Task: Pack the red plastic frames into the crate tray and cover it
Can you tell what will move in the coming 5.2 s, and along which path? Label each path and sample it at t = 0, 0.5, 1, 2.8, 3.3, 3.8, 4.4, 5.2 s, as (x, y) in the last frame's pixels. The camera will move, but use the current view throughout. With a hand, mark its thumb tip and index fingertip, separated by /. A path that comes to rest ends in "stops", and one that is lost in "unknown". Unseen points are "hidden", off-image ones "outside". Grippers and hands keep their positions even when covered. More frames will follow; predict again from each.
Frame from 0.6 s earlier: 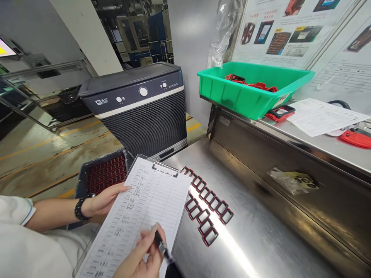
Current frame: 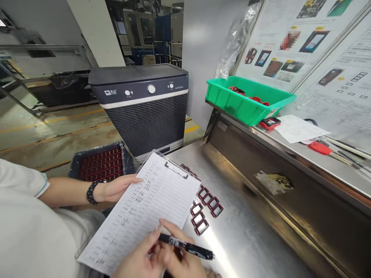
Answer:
black pen: hidden (213, 255) (190, 236) (153, 227) (136, 239) hidden hidden hidden
red plastic frame: hidden outside outside outside outside outside (238, 273) outside
left hand: (160, 235)/(158, 233) (151, 191)/(160, 190) (155, 211)/(165, 209) (154, 186)/(168, 197) (133, 228)/(158, 227) (189, 264)/(193, 265) (252, 264)/outside outside

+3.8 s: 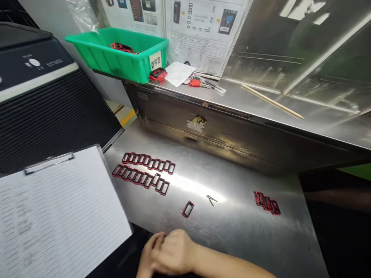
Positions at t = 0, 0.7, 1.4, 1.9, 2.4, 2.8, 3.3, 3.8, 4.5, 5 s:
red plastic frame: (188, 208) (188, 203) (190, 225) (189, 222) (189, 222) (190, 218) (189, 222) (190, 228) (184, 223) (191, 233)
small yellow-handled cutters: (212, 200) (213, 199) (207, 244) (203, 238) (200, 238) (204, 223) (203, 201) (214, 203) stops
left hand: (155, 229)/(161, 226) (191, 191)/(192, 207) (194, 207)/(190, 208) (191, 206)/(190, 207) (193, 205)/(193, 219) (194, 201)/(187, 221) (193, 203)/(198, 233) (196, 207)/(199, 240) (188, 202)/(192, 220) (198, 210)/(204, 243)
right hand: (148, 267)/(155, 254) (214, 199)/(211, 201) (212, 242)/(209, 245) (208, 237)/(209, 248) (202, 237)/(204, 245) (209, 226)/(223, 234) (200, 202)/(203, 200) (233, 265)/(214, 229) outside/(189, 273) (221, 276)/(212, 271)

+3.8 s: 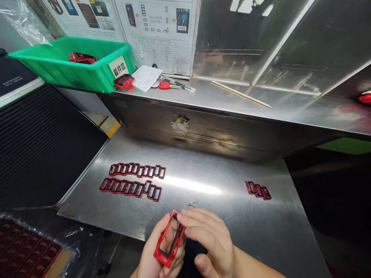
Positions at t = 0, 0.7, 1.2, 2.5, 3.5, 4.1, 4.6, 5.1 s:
red plastic frame: (170, 239) (166, 234) (170, 245) (176, 234) (179, 242) (180, 243) (179, 249) (178, 253)
left hand: (171, 218)/(177, 251) (168, 211)/(173, 229) (173, 220)/(181, 253) (173, 233)/(172, 222) (166, 266)/(172, 237) (168, 262)/(174, 240) (165, 268)/(173, 248) (166, 267)/(173, 252)
right hand: (201, 275)/(185, 239) outside outside (182, 263)/(185, 237) (191, 254)/(185, 233) (188, 259)/(186, 241) (190, 259)/(187, 252) (194, 262)/(190, 254)

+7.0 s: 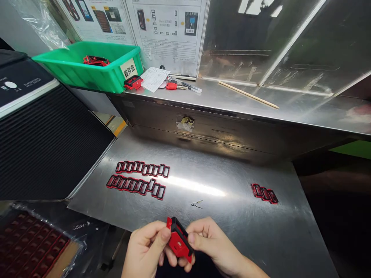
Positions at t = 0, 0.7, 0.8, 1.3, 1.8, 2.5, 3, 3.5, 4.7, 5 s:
red plastic frame: (180, 239) (177, 232) (177, 229) (177, 233) (178, 231) (170, 238) (171, 240) (169, 242) (168, 236) (170, 239)
left hand: (175, 227)/(178, 244) (170, 212)/(173, 233) (168, 213)/(175, 227) (172, 218)/(176, 224) (172, 213)/(180, 223) (169, 213)/(174, 239) (171, 216)/(175, 244) (173, 219)/(175, 251) (171, 215)/(166, 255) (173, 216)/(170, 259)
right hand: (187, 238)/(181, 261) (181, 239)/(175, 245) (179, 247)/(177, 235) (187, 233)/(183, 245) (182, 231)/(183, 244) (176, 240)/(189, 255) (178, 241)/(190, 258) (179, 241)/(191, 256) (179, 238)/(192, 256) (189, 224)/(185, 218)

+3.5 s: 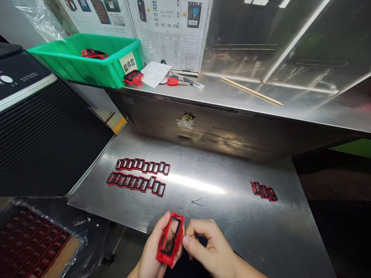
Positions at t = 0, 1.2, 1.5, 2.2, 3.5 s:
red plastic frame: (171, 239) (169, 233) (171, 236) (179, 242) (167, 202)
left hand: (175, 216)/(177, 248) (173, 212)/(167, 252) (175, 213)/(172, 256) (175, 217)/(189, 219) (170, 201)/(167, 206)
right hand: (180, 238)/(192, 253) (181, 235)/(193, 253) (191, 221)/(186, 216) (182, 209)/(166, 232) (185, 207)/(182, 215)

